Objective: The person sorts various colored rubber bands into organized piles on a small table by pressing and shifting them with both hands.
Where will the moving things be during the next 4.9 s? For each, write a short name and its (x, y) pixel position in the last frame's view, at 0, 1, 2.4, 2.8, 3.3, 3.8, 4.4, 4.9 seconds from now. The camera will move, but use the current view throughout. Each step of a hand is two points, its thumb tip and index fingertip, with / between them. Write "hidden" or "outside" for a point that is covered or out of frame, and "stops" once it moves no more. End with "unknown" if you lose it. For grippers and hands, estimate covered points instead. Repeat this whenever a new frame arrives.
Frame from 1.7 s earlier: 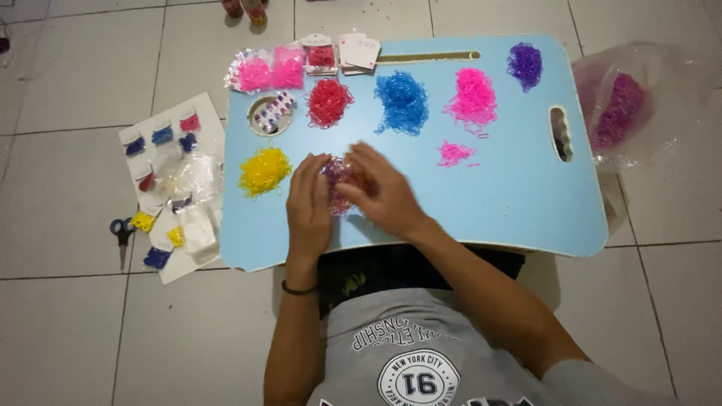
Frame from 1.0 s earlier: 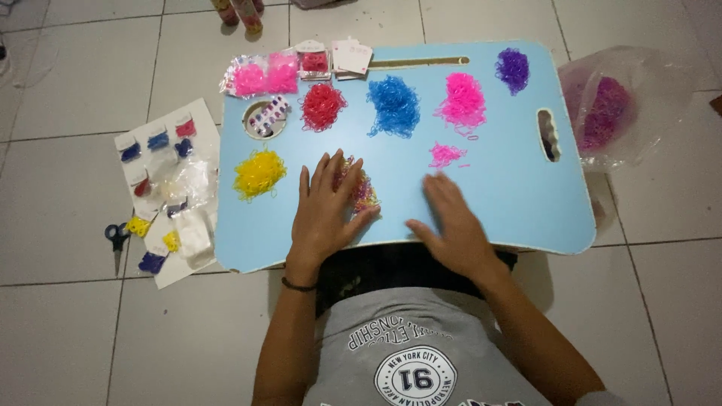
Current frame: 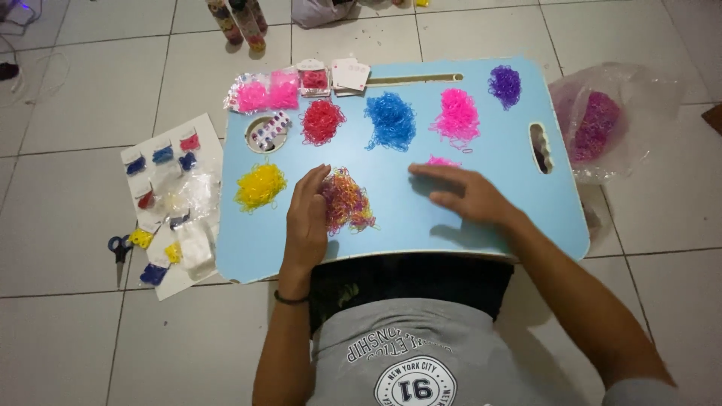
small pink rubber band clump: (442, 164) (449, 149) (436, 146) hidden hidden hidden hidden hidden
left hand: (315, 196)/(330, 164) (312, 193)/(323, 162) (303, 195)/(318, 165) (301, 195)/(316, 166) (303, 193)/(315, 164) (301, 195)/(315, 166) (303, 197)/(315, 167) (309, 196)/(319, 171)
right hand: (430, 195)/(413, 170) (473, 150)/(475, 151) (445, 154)/(426, 151) (437, 147)/(422, 134) (455, 94)/(434, 90) (484, 93)/(460, 123) (417, 133)/(458, 84) (427, 119)/(434, 95)

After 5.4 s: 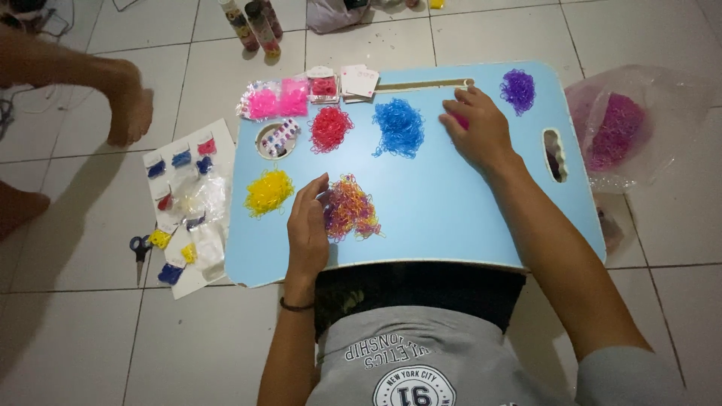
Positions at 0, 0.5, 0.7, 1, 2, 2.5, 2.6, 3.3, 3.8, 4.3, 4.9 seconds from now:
mixed-color rubber band pile: (350, 209) (350, 209) (350, 209) (350, 209) (350, 209) (355, 208) (360, 209) (381, 203) (383, 214) hidden hidden
left hand: (314, 203)/(326, 175) (315, 202)/(329, 176) (317, 201)/(332, 179) (324, 200)/(331, 180) (331, 202)/(333, 183) (387, 227)/(356, 169) (395, 234)/(364, 170) (402, 220)/(399, 181) (394, 222)/(404, 208) (400, 230)/(398, 220) (404, 232)/(406, 200)
right hand: (443, 115)/(446, 106) (449, 111)/(450, 102) (452, 106)/(453, 99) (487, 81)/(475, 85) (440, 122)/(445, 101) (445, 120)/(445, 106) stops

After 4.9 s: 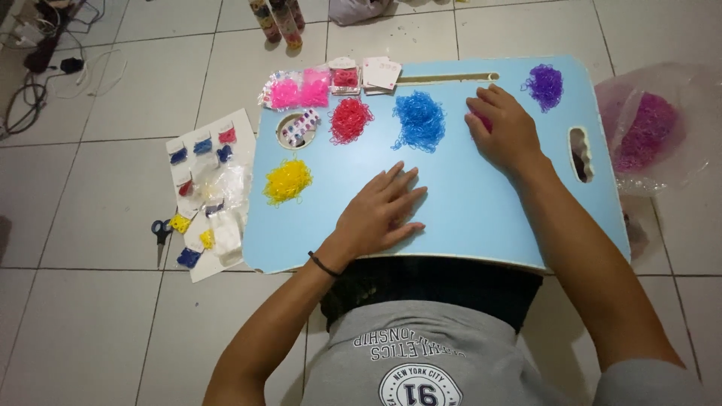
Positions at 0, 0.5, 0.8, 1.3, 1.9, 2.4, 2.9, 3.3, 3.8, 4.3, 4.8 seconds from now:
mixed-color rubber band pile: hidden hidden (389, 207) (397, 208) (406, 210) (401, 208) (401, 208) (417, 207) (418, 201) stops
left hand: (422, 226)/(425, 193) (416, 214)/(422, 195) (377, 188)/(384, 164) (418, 237)/(409, 177) (419, 222)/(428, 195) (382, 193)/(376, 159) (378, 201)/(376, 171) (435, 224)/(431, 184) (416, 208)/(418, 191) (423, 213)/(425, 183) (421, 210)/(423, 191)
right hand: (470, 116)/(470, 103) (471, 116)/(470, 101) (471, 117)/(471, 103) (472, 117)/(472, 102) (472, 118)/(471, 104) (473, 116)/(472, 103) (474, 117)/(475, 101) (473, 112)/(476, 91) (435, 202)/(419, 184) (445, 196)/(429, 185) (433, 216)/(426, 195)

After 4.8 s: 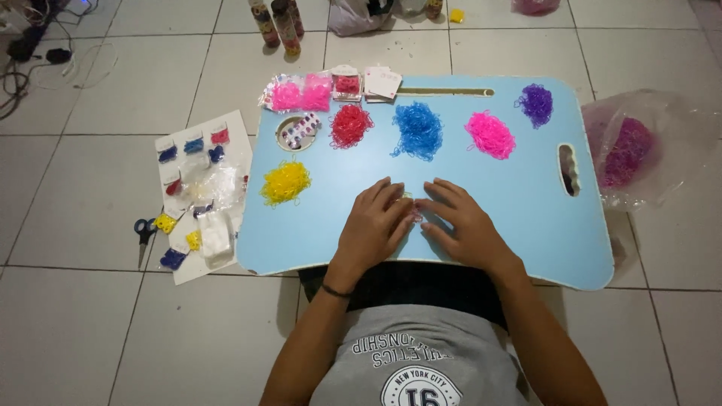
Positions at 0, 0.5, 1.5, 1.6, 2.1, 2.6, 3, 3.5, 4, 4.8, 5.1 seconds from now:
right hand: (423, 225)/(417, 205) (425, 233)/(422, 203) (429, 225)/(427, 201) (428, 225)/(426, 204) (428, 223)/(429, 205) (425, 226)/(418, 210) (430, 224)/(427, 218) (432, 221)/(437, 216) (427, 224)/(429, 199) stops

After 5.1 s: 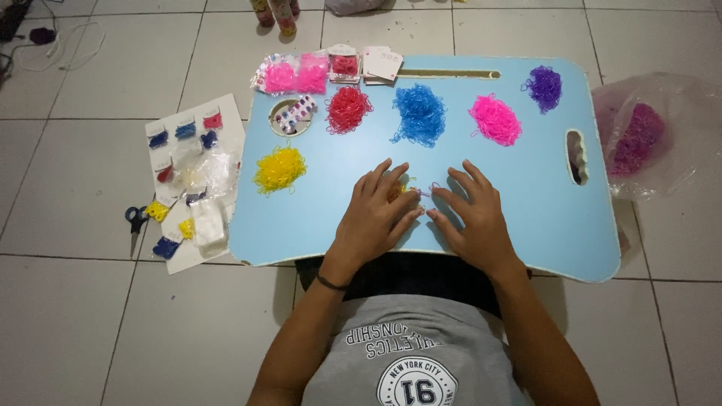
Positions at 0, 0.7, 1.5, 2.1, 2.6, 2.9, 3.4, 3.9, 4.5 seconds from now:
left hand: (419, 212)/(419, 194) (420, 216)/(424, 203) (417, 210)/(414, 192) (417, 213)/(419, 194) (416, 210)/(415, 191) (415, 210)/(415, 192) (409, 200)/(407, 189) (412, 206)/(413, 193) (411, 207)/(413, 196)
right hand: (428, 210)/(430, 191) (426, 213)/(430, 195) (429, 210)/(431, 195) (418, 217)/(421, 186) (423, 213)/(431, 180) (421, 216)/(428, 182) (421, 223)/(424, 196) (418, 228)/(416, 201) (417, 229)/(417, 199)

